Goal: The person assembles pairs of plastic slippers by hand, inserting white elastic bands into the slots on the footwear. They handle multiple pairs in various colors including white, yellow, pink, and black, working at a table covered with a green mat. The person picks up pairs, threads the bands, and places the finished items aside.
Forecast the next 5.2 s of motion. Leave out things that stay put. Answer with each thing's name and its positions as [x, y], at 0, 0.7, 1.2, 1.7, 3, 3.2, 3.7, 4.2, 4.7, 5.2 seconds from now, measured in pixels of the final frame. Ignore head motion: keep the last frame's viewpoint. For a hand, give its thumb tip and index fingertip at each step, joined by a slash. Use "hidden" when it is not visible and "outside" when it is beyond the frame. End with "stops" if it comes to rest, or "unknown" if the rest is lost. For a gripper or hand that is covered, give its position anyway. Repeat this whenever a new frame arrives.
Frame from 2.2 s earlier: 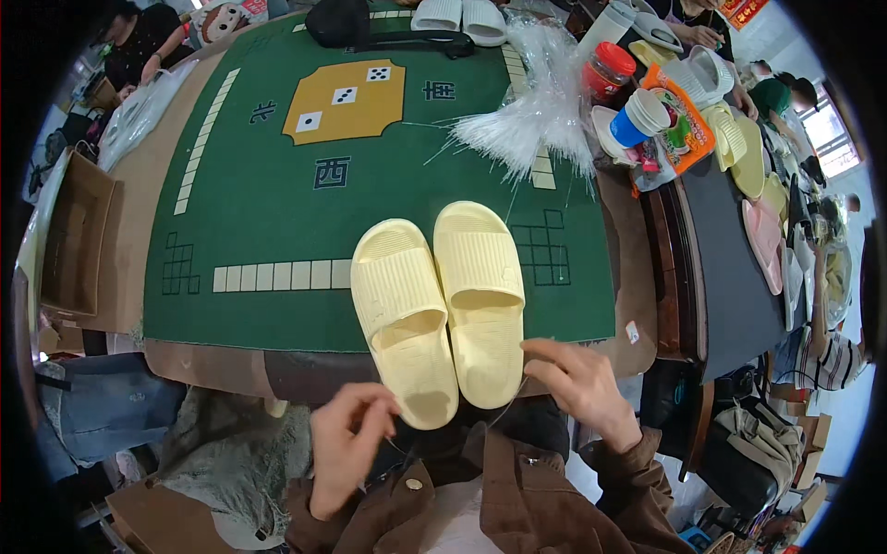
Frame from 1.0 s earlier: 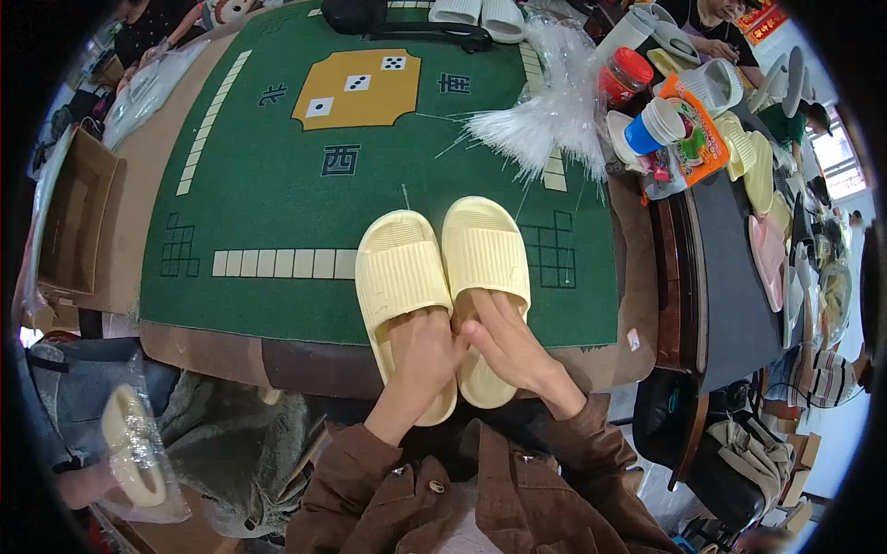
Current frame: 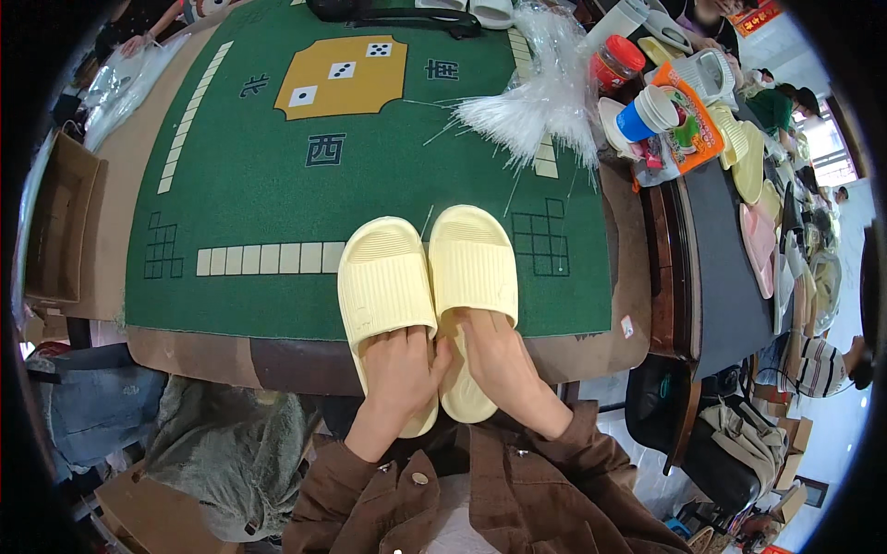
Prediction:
pale yellow slipper, left foot: [387, 307] [383, 309] [388, 308] [388, 311] [389, 339] [389, 339] [389, 339] [389, 339] [389, 339] [373, 292]
pale yellow slipper, right foot: [473, 298] [471, 316] [471, 316] [471, 316] [471, 316] [471, 316] [471, 316] [471, 316] [471, 316] [462, 301]
thin white plastic tie: [428, 220] [421, 221] [423, 216] [426, 211] [411, 218] [416, 219] [420, 231] [409, 228] [386, 216] hidden
left hand: [444, 341]/[419, 333] [446, 317]/[422, 311] [448, 315]/[424, 308] [440, 347]/[419, 329] [402, 228]/[403, 228] [404, 229]/[407, 231] [410, 232]/[411, 231] [397, 232]/[402, 229] [375, 222]/[380, 212] [442, 375]/[444, 346]
right hand: [464, 336]/[463, 309] [497, 354]/[491, 339] [439, 201]/[440, 191] [445, 194]/[442, 191] [439, 210]/[425, 201] [438, 212]/[426, 206] [430, 225]/[421, 217] [417, 222]/[415, 213] [461, 223]/[464, 196] [767, 305]/[779, 315]

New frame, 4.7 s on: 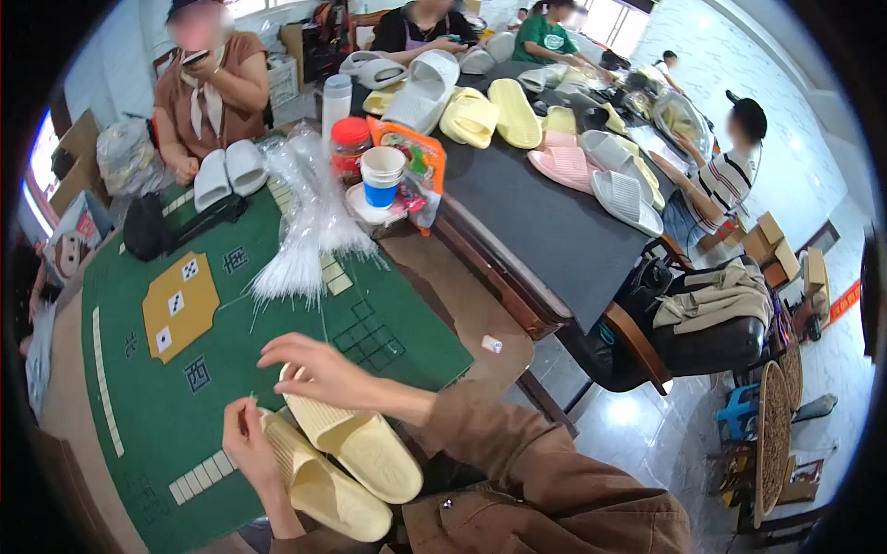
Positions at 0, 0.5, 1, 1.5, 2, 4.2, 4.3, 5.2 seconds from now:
pale yellow slipper, left foot: [319, 481] [285, 456] [271, 456] [145, 510] [114, 511] hidden hidden hidden
pale yellow slipper, right foot: [353, 438] [344, 423] [332, 428] [163, 497] [129, 500] hidden hidden hidden
light gray slipper: [626, 202] [628, 200] [583, 274] [604, 286] [590, 304] [264, 433] [263, 434] [241, 461]
light gray slipper: [610, 155] [610, 155] [590, 226] [576, 239] [576, 239] [330, 403] [328, 404] [293, 440]
pink slipper, left foot: [563, 169] [563, 169] [563, 169] [563, 169] [563, 169] [549, 242] [550, 240] [381, 404]
pink slipper, right foot: [561, 144] [561, 144] [561, 144] [561, 144] [561, 144] [572, 198] [569, 198] [409, 347]
left hand: [250, 408]/[250, 400] [368, 483]/[354, 463] [326, 462]/[303, 443] [201, 542]/[187, 533] [219, 535]/[198, 520] [324, 462]/[303, 443] [325, 462]/[303, 442] [303, 483]/[283, 455]
right hand: [287, 380]/[276, 361] [625, 195]/[644, 189] [583, 280]/[589, 265] [620, 284]/[617, 254] [603, 283]/[602, 247] [564, 233]/[582, 202] [564, 229]/[585, 195] [408, 376]/[409, 365]

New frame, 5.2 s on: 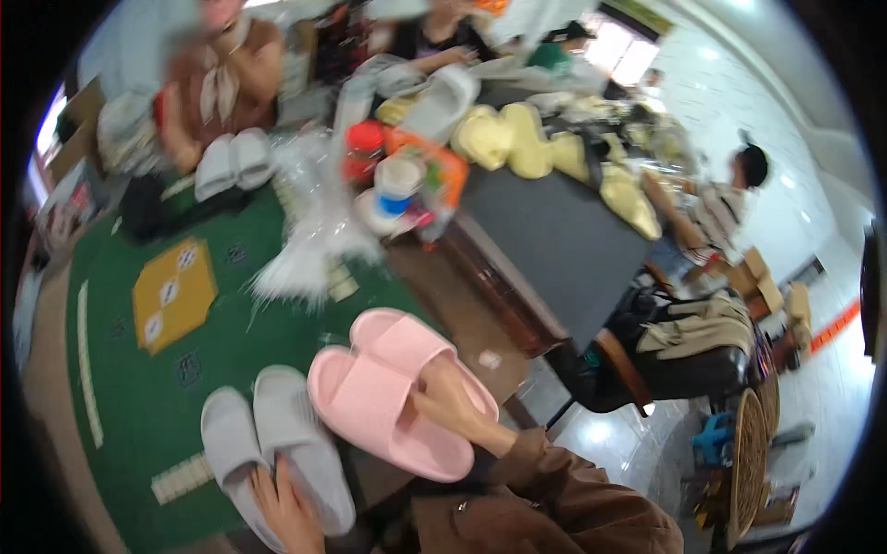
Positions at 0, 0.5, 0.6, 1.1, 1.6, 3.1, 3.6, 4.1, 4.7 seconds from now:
light gray slipper: [238, 460] [125, 522] [111, 521] [114, 529] stops
light gray slipper: [301, 443] [141, 493] [122, 494] [113, 499] stops
pink slipper, left foot: [385, 413] [356, 424] [363, 420] [309, 459] [289, 462] [284, 454] stops
pink slipper, right foot: [419, 360] [396, 364] [402, 363] [348, 403] [336, 417] stops
left hand: [295, 486]/[276, 456] [148, 526]/[133, 503] [129, 524]/[115, 502] [133, 525]/[114, 508] [320, 446]/[301, 410] stops
right hand: [413, 388]/[414, 378] [386, 399]/[389, 383] [392, 401]/[396, 388] [334, 449]/[343, 436] [358, 314]/[352, 294] [369, 257]/[371, 256] [369, 253]/[370, 250] [340, 321]/[334, 316] [345, 296]/[341, 293]

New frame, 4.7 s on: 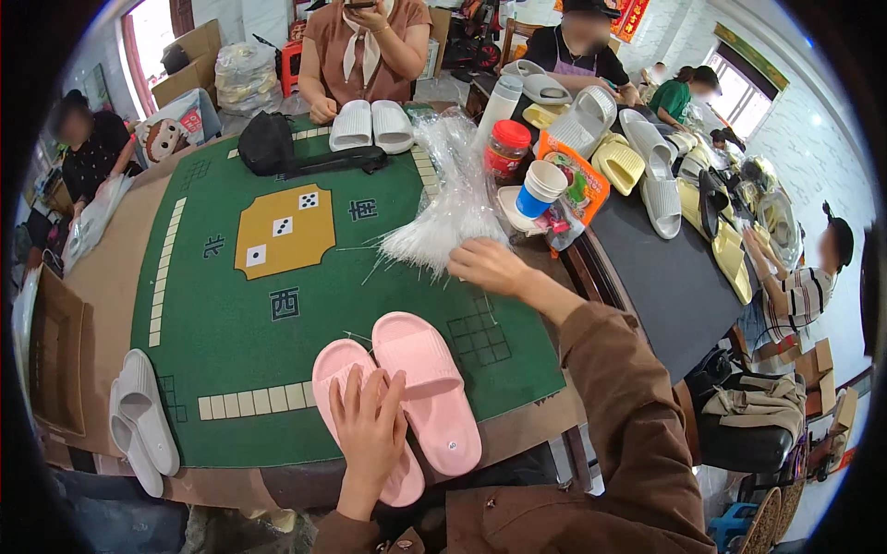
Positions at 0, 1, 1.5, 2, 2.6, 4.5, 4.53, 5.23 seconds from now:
pink slipper, left foot: [364, 420] [364, 420] [364, 420] [364, 420] [378, 412] [136, 417] stops
pink slipper, right foot: [427, 391] [427, 391] [427, 391] [427, 391] [431, 387] [159, 398] stops
grayish white slipper, left foot: [661, 198] [661, 198] [661, 198] [661, 198] [657, 290] [349, 406] [351, 411] [367, 424]
grayish white slipper, right foot: [646, 140] [646, 140] [646, 140] [646, 140] [666, 226] [472, 427] [489, 422] [428, 401]
left hand: [394, 412]/[399, 376] [388, 411]/[393, 377] [372, 412]/[378, 378] [391, 407]/[388, 378] [388, 421]/[384, 387] [345, 404]/[335, 363] [336, 407]/[332, 365] [352, 412]/[375, 373]
right hand: [461, 277]/[459, 272] [459, 289]/[455, 270] [531, 262]/[543, 257] [669, 233]/[690, 220] [666, 328]/[686, 310] [534, 442]/[498, 405] [537, 435]/[498, 406] [457, 398]/[429, 392]

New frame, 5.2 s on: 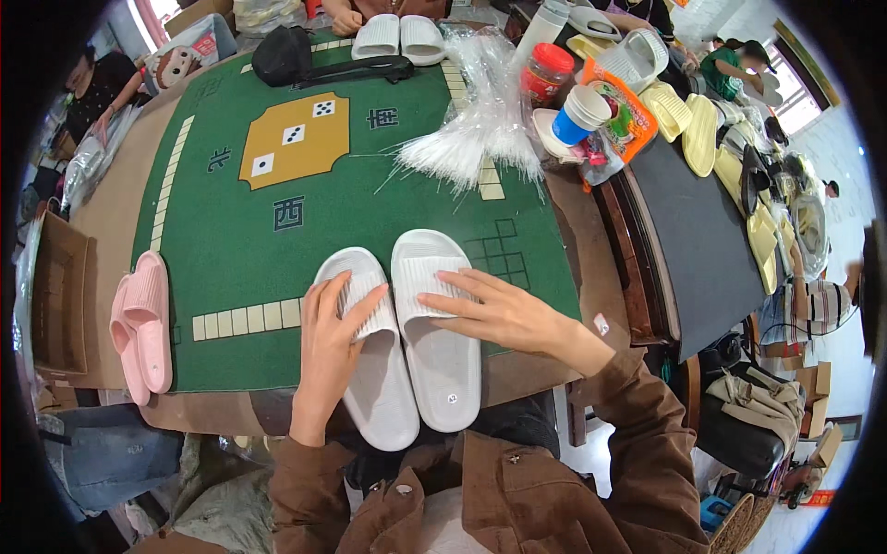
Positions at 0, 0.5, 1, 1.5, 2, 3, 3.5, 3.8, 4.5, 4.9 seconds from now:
thin white plastic tie: hidden [543, 204] [551, 322] [523, 429] [458, 458] [411, 334] [427, 333] [426, 280] [377, 243] [379, 243]
left hand: [354, 332]/[382, 290] [369, 342]/[377, 292] [385, 383]/[396, 348] [459, 425]/[475, 409] [396, 485]/[401, 466] [447, 408]/[430, 360] [441, 376]/[427, 338] [438, 375]/[431, 336] [439, 376]/[432, 337] [432, 380]/[432, 347]
right hand: [468, 327]/[438, 317] [541, 217]/[539, 207] [544, 282]/[545, 284] [578, 431]/[571, 421] [480, 412]/[465, 407] [414, 334]/[419, 315] [464, 332]/[457, 320] [471, 236]/[474, 231] [373, 232]/[375, 228] [377, 231]/[374, 227]

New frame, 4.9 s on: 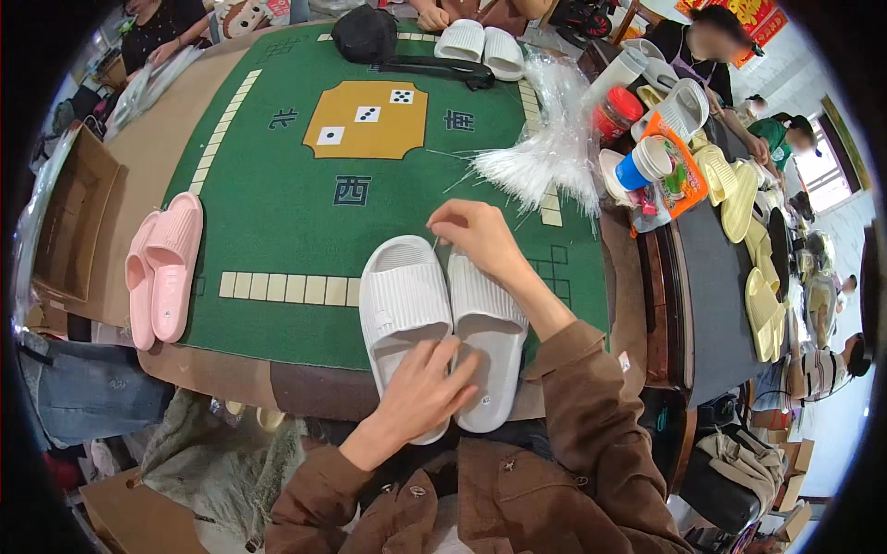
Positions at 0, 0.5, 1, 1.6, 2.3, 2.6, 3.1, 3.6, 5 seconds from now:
grayish white slipper, left foot: [406, 332] [411, 347] [411, 347] [411, 347] [411, 347] [411, 347] [411, 347] [413, 321] [137, 269]
grayish white slipper, right foot: [488, 332] [488, 332] [488, 332] [488, 332] [488, 332] [488, 332] [488, 332] [488, 332] [175, 267]
yellow ribbed slipper: hidden hidden hidden [780, 321] [780, 321] [780, 321] [780, 321] [780, 321] [731, 284]
thin white plastic tie: [435, 242] [437, 234] [436, 218] [439, 218] [441, 225] [443, 224] [430, 229] [445, 238] hidden
left hand: [463, 386]/[473, 353] [432, 249]/[428, 240] [423, 227]/[423, 227] [424, 229]/[425, 226] [433, 233]/[432, 232] [434, 232]/[433, 232] [425, 232]/[423, 231] [431, 368]/[446, 338] [157, 287]/[154, 278]
right hand: [438, 230]/[434, 226] [444, 226]/[440, 219] [450, 221]/[451, 206] [459, 217]/[461, 204] [453, 218]/[444, 217] [453, 219]/[445, 217] [435, 230]/[431, 224] [653, 284]/[655, 266] [737, 324]/[750, 311]

